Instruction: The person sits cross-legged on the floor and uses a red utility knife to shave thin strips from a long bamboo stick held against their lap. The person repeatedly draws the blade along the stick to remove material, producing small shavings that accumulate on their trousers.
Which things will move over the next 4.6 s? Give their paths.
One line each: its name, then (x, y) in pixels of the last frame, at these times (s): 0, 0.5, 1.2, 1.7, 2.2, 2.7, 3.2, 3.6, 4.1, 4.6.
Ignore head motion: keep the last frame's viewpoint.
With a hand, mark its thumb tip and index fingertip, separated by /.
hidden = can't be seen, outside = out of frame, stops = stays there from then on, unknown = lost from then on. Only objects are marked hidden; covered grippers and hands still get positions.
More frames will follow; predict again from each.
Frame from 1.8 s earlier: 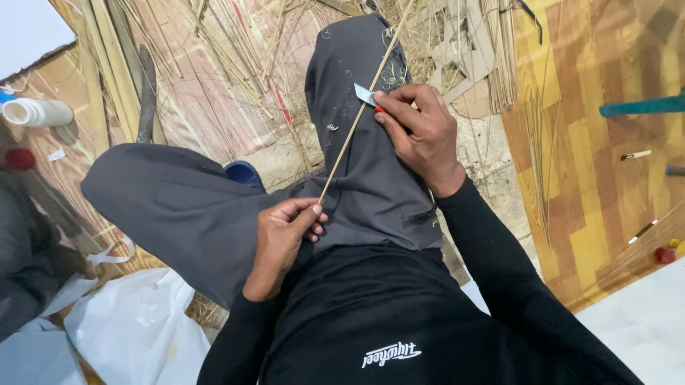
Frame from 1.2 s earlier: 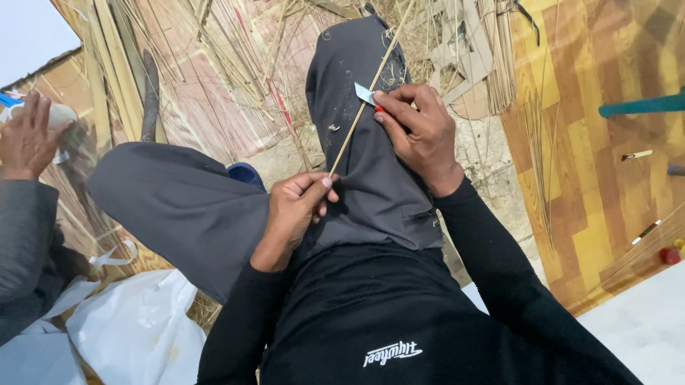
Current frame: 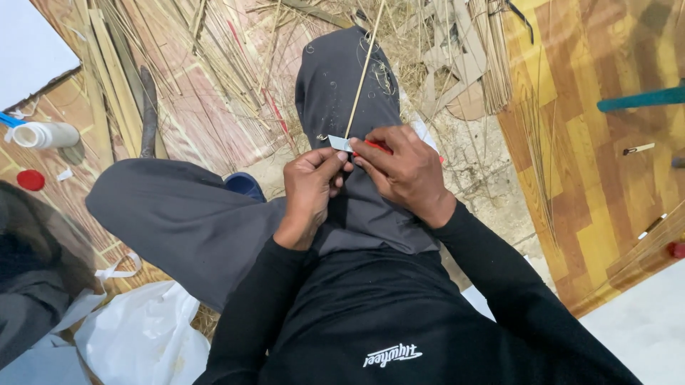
long thin bamboo stick: (364, 75) (362, 73) (360, 75) (358, 86) (346, 127) (324, 180) (331, 138) (340, 84) (366, 54) (359, 58)
red utility knife: (377, 148) (376, 146) (372, 151) (374, 147) (378, 141) (379, 138) (390, 129) (396, 137) (381, 129) (405, 120)
left hand: (342, 152)/(345, 152) (344, 152)/(346, 151) (338, 160)/(340, 154) (332, 182)/(334, 175) (295, 260)/(300, 253) (246, 331)/(252, 324) unknown
right hand: (359, 156)/(352, 145) (356, 154)/(352, 141) (353, 156)/(347, 144) (354, 155)/(350, 141) (360, 146)/(357, 131) (364, 141)/(362, 126) (383, 125)/(385, 108) (385, 135)/(387, 118) (366, 133)/(363, 120) (394, 118)/(396, 99)

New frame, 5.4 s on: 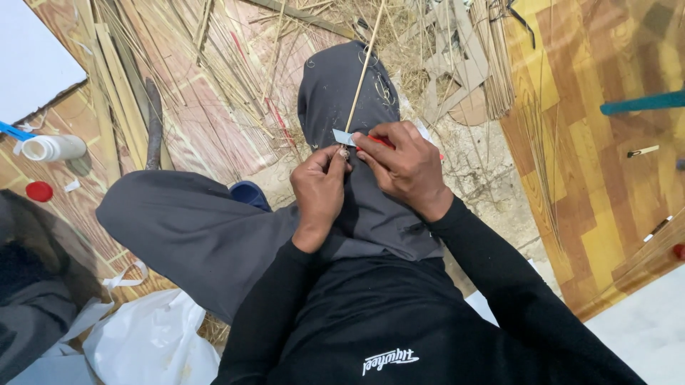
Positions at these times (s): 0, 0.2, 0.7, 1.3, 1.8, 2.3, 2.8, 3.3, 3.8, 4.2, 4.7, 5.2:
long thin bamboo stick: (364, 74) (363, 76) (357, 99) (365, 70) (359, 100) (348, 130) (319, 176) (306, 208) (232, 213) (374, 119) (397, 114) (370, 96)
red utility knife: (377, 143) (378, 141) (381, 141) (377, 144) (381, 138) (382, 139) (381, 142) (379, 143) (395, 131) (433, 149) (424, 138) (409, 110)
left hand: (340, 153)/(348, 152) (336, 161)/(341, 158) (316, 201)/(321, 194) (338, 152)/(341, 146) (309, 205)/(311, 196) (283, 271)/(283, 262) (243, 327)/(241, 319) (242, 355)/(237, 345) (233, 376)/(220, 368) (318, 241)/(326, 237) (339, 226)/(346, 222) (338, 191)/(344, 187)
right hand: (361, 150)/(354, 137) (361, 147)/(355, 134) (362, 147)/(359, 135) (359, 150)/(352, 137) (363, 143)/(360, 131) (366, 142)/(364, 128) (366, 141)/(364, 129) (370, 139)/(367, 127) (388, 128)/(389, 111) (444, 123)/(437, 110) (404, 118)/(407, 106) (407, 96)/(400, 83)

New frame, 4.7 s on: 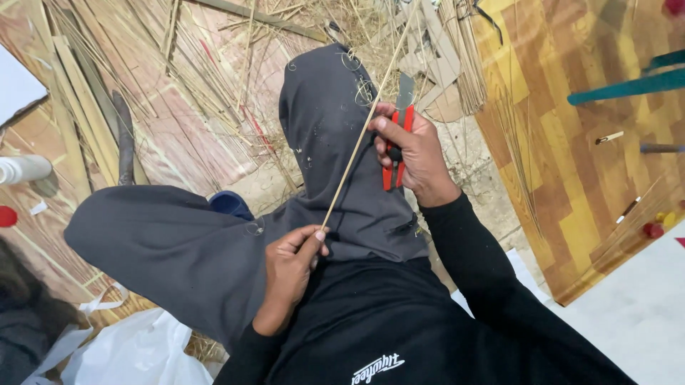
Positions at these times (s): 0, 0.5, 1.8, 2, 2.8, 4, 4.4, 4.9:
long thin bamboo stick: (370, 115) (342, 99) (338, 79) (326, 77) (329, 74) (327, 82) (327, 89) (332, 82)
red utility knife: (398, 139) (381, 112) (356, 156) (359, 152) (352, 153) (349, 150) (353, 142) (348, 146)
left hand: (320, 232)/(327, 228) (316, 196)/(322, 192) (321, 164)/(325, 159) (318, 162)/(324, 160) (313, 155)/(319, 151) (307, 176)/(313, 175) (303, 187)/(307, 184) (305, 174)/(310, 168)
right hand: (376, 119)/(378, 107) (378, 97)/(371, 85) (339, 163)/(332, 149) (348, 158)/(341, 142) (334, 159)/(326, 143) (331, 157)/(322, 144) (335, 148)/(329, 133) (334, 152)/(327, 137)

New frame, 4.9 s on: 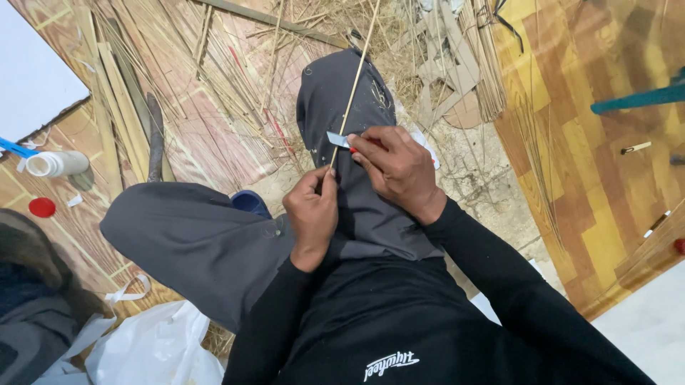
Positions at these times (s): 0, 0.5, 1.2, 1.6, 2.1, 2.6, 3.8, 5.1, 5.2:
long thin bamboo stick: (355, 86) (356, 71) (354, 64) (352, 68) (349, 90) (340, 117) (310, 187) (340, 112) (361, 93)
red utility knife: (369, 147) (372, 126) (369, 125) (369, 121) (370, 123) (372, 124) (369, 123) (409, 123) (415, 125)
left hand: (326, 173)/(331, 167) (331, 148)/(335, 145) (333, 131)/(339, 132) (326, 145)/(330, 143) (308, 187)/(309, 178) (295, 242)/(298, 236) (250, 331)/(251, 325) (296, 248)/(300, 247) (313, 211)/(318, 211)
right hand: (356, 152)/(350, 137) (358, 130)/(352, 115) (353, 133)/(346, 118) (353, 129)/(348, 114) (356, 128)/(352, 112) (357, 128)/(356, 112) (356, 127)/(355, 114) (407, 120)/(406, 104) (413, 120)/(409, 106)

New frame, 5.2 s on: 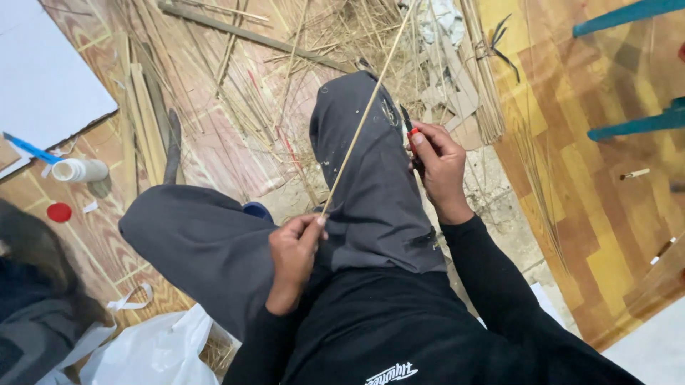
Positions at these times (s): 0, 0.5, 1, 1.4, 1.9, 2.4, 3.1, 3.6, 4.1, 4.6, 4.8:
long thin bamboo stick: (367, 110) (370, 93) (363, 91) (374, 89) (371, 83) (371, 82) (365, 81) (362, 83) (359, 104) (359, 88) (361, 90)
red utility knife: (416, 139) (418, 143) (408, 143) (410, 145) (386, 156) (379, 148) stops
left hand: (319, 218)/(324, 219) (338, 180)/(342, 180) (337, 172)/(339, 168) (341, 165)/(343, 159) (345, 158)/(352, 159) (345, 153)/(353, 158) (348, 156)/(351, 154) (345, 159)/(349, 156) (335, 200)/(339, 194) (339, 175)/(344, 170) (339, 175)/(344, 170)
right hand: (415, 134)/(411, 122) (415, 140)/(413, 128) (404, 140)/(402, 127) (404, 143)/(403, 129) (378, 156)/(376, 142) (366, 153)/(359, 142) stops

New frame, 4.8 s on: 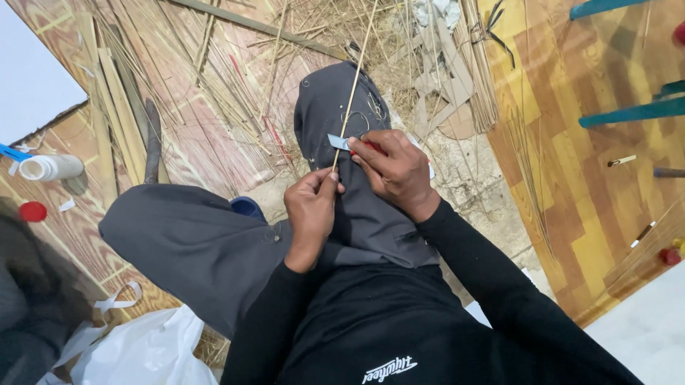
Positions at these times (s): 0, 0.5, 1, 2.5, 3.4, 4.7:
long thin bamboo stick: (354, 86) (349, 108) (340, 143) (329, 178) (311, 250) (268, 121)
red utility knife: (369, 149) (371, 146) (374, 146) (369, 147) (366, 147) (341, 171)
left hand: (332, 176)/(337, 170) (321, 213)/(324, 205) (293, 282)/(297, 272) (279, 333)/(281, 321) (269, 383)/(273, 374) (278, 235)/(278, 224)
right hand: (355, 154)/(350, 143) (357, 152)/(351, 139) (360, 150)/(358, 135) (359, 149)/(356, 136) (360, 146)/(355, 137) (328, 143)/(310, 130)

